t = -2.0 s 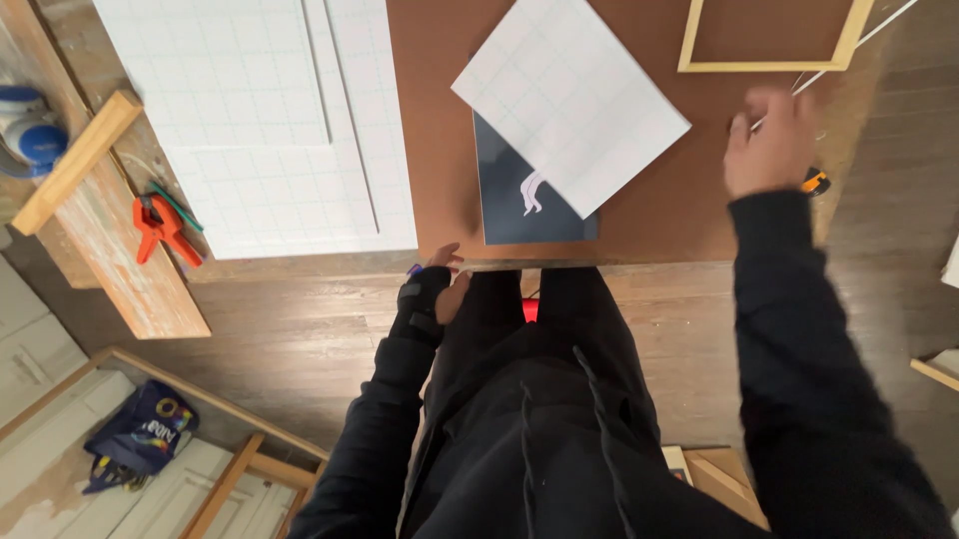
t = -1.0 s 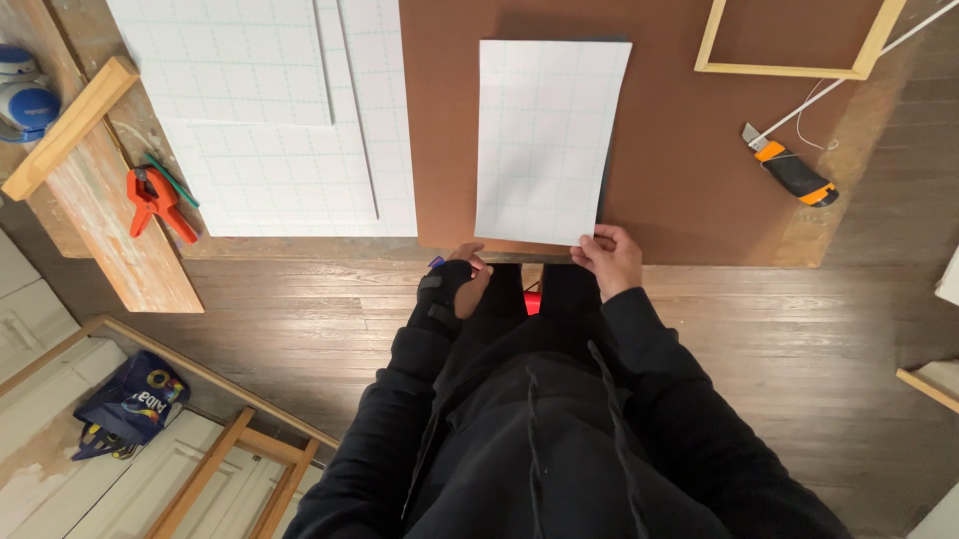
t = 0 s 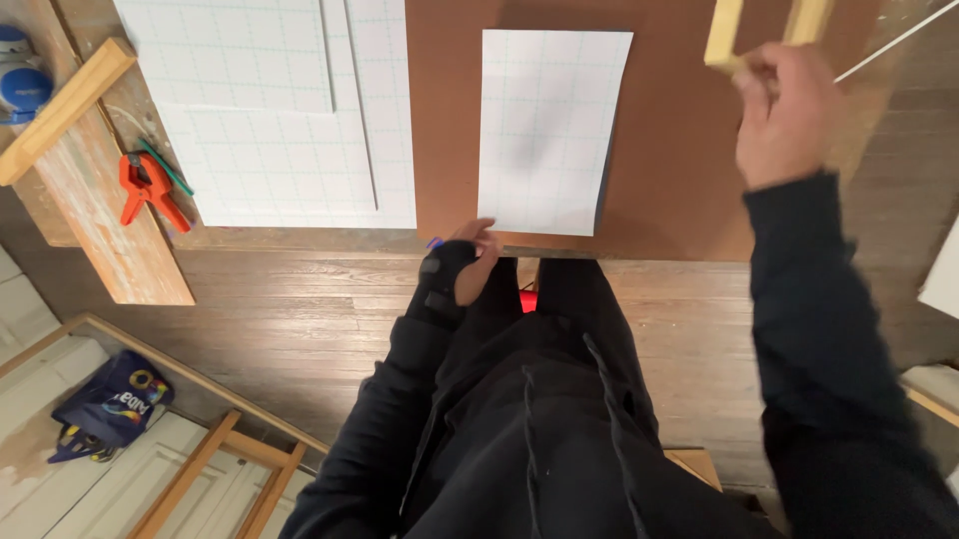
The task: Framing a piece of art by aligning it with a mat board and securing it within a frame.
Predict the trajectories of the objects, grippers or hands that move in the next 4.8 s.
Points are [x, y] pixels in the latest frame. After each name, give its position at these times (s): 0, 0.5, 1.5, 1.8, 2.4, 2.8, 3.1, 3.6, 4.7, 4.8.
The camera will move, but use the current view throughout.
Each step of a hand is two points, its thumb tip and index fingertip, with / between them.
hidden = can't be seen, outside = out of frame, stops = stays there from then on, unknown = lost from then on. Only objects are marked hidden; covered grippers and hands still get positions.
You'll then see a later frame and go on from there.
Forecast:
white gridded mat board: [550, 132] [550, 132] [550, 132] [550, 132] [549, 139] [546, 126] [544, 113] [560, 112] stops
light wooden picture frame: [769, 21] [572, 108] [554, 137] [552, 138] [549, 137] [546, 124] [544, 112] [560, 111] stops
orange and black utility knife: [802, 170] [802, 170] [802, 170] [802, 170] [802, 170] [802, 170] [802, 170] [749, 178] [671, 177] [671, 177]
long thin white strip: [887, 46] [887, 46] [887, 46] [887, 46] [887, 46] [887, 46] [887, 46] [887, 46] [898, 72] [889, 81]
left hand: [495, 248]/[489, 223] [503, 217]/[494, 168] [486, 219]/[471, 194] [488, 230]/[477, 222] [483, 237]/[477, 229] [475, 223]/[472, 214] [472, 218]/[465, 218] [477, 251]/[469, 256] [451, 219]/[435, 214] [452, 218]/[435, 213]
right hand: [745, 91]/[748, 84] [643, 245]/[653, 233] [593, 235]/[598, 217] [594, 235]/[606, 222] [596, 237]/[607, 223] [592, 230]/[604, 216] [654, 188]/[660, 183] [717, 204]/[750, 182] [805, 145]/[835, 131] [801, 150]/[822, 142]

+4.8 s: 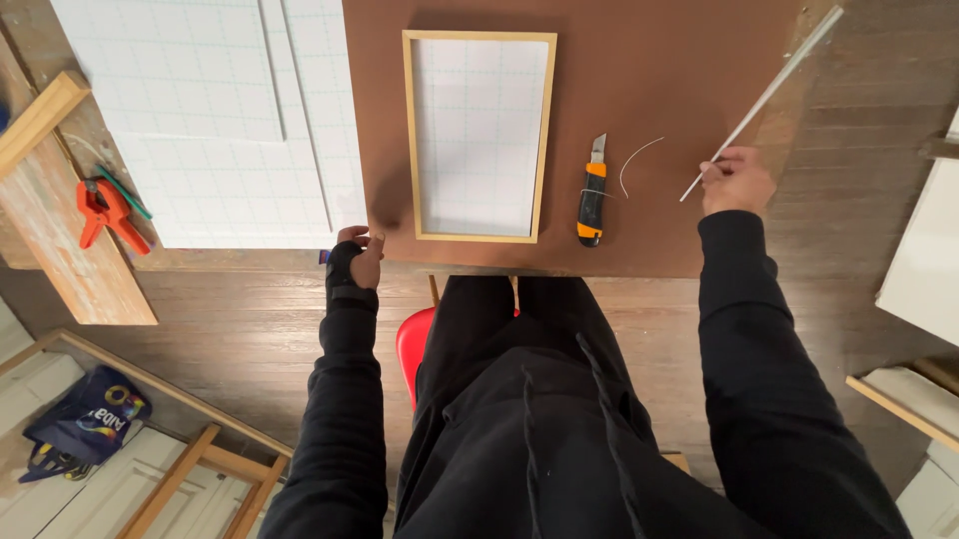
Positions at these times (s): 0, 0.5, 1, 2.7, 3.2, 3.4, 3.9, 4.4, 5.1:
orange and black utility knife: [593, 192] [593, 192] [560, 185] [443, 14] stops
long thin white strip: [763, 102] [614, 123] [458, 5] stops
plastic sleeve of colorful artworks: hidden hidden hidden hidden hidden hidden outside outside [605, 89]
left hand: [380, 234]/[365, 229] [424, 207]/[386, 167] [402, 214]/[388, 167] [584, 242]/[573, 235] [781, 35]/[771, 25] outside outside [654, 127]/[649, 123] [516, 230]/[505, 225]
right hand: [710, 162]/[728, 154] [586, 198]/[611, 195] [540, 202]/[567, 192] unknown

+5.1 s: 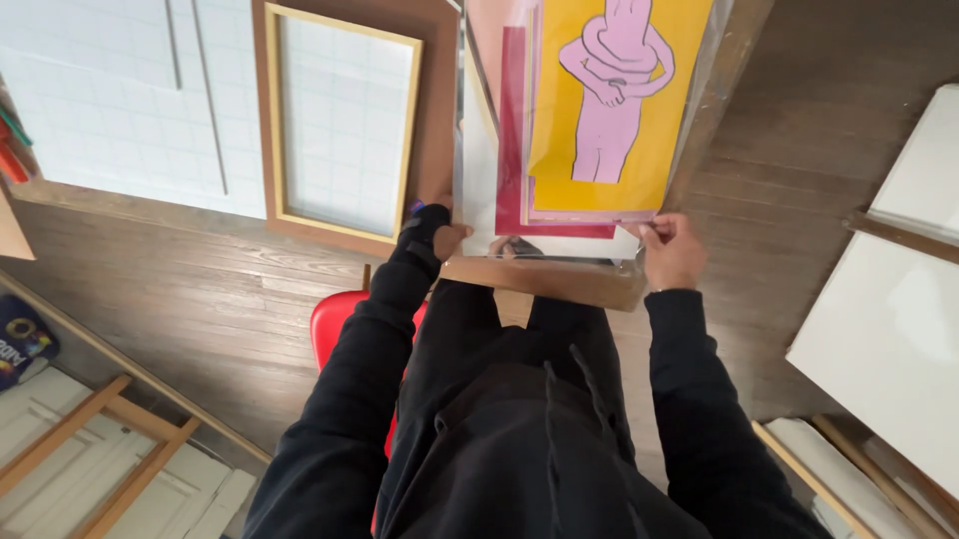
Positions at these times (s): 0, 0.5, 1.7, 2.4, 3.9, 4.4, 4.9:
white gridded mat board: [343, 127] [343, 127] [338, 117] [355, 132] outside outside hidden
light wooden picture frame: [342, 127] [342, 127] [338, 117] [353, 131] outside outside hidden
plastic sleeve of colorful artworks: [584, 105] [548, 131] [551, 132] [551, 132] outside outside hidden
large brown board: [439, 120] [439, 120] [439, 120] [440, 95] outside outside hidden
left hand: [471, 226]/[462, 220] [437, 244]/[434, 230] [264, 158]/[238, 124] [287, 151]/[261, 146] outside outside unknown
right hand: [644, 224]/[661, 219] [597, 264]/[604, 266] [612, 218]/[624, 216] [623, 215]/[633, 224] outside unknown

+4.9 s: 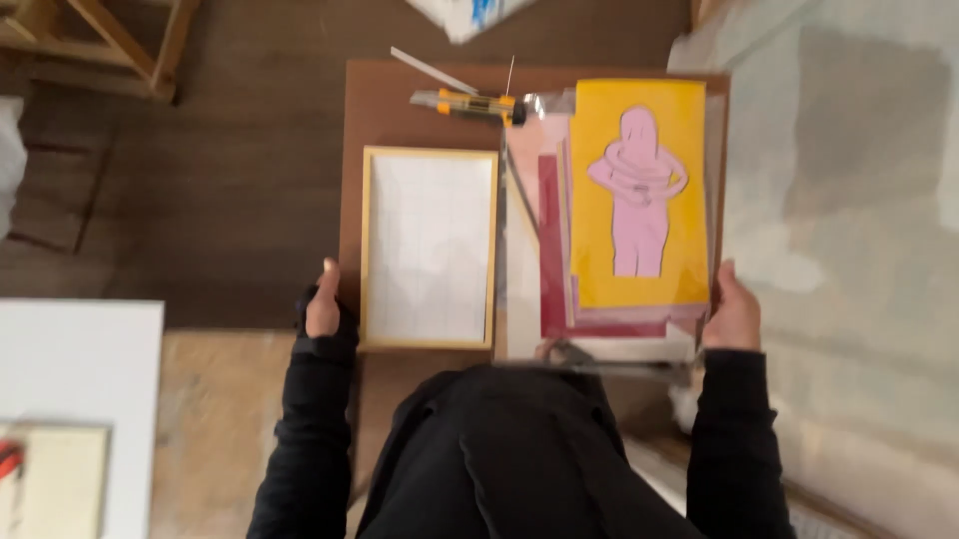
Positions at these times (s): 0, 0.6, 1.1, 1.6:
white gridded mat board: [430, 247] [445, 234] [455, 209] [496, 358]
light wooden picture frame: [430, 247] [445, 234] [455, 209] [496, 358]
orange and black utility knife: [470, 105] [419, 121] [426, 106] hidden
long thin white strip: [436, 70] [393, 110] [412, 95] hidden
plastic sleeve of colorful artworks: [614, 222] [570, 158] [570, 132] [542, 244]
large brown board: [502, 207] [483, 182] [487, 156] [500, 295]
left hand: [327, 267]/[343, 283] [369, 280]/[379, 274] [382, 260]/[386, 267] [463, 453]/[460, 460]
right hand: [730, 263]/[703, 267] [673, 126]/[655, 139] [665, 99]/[650, 111] [629, 182]/[618, 196]

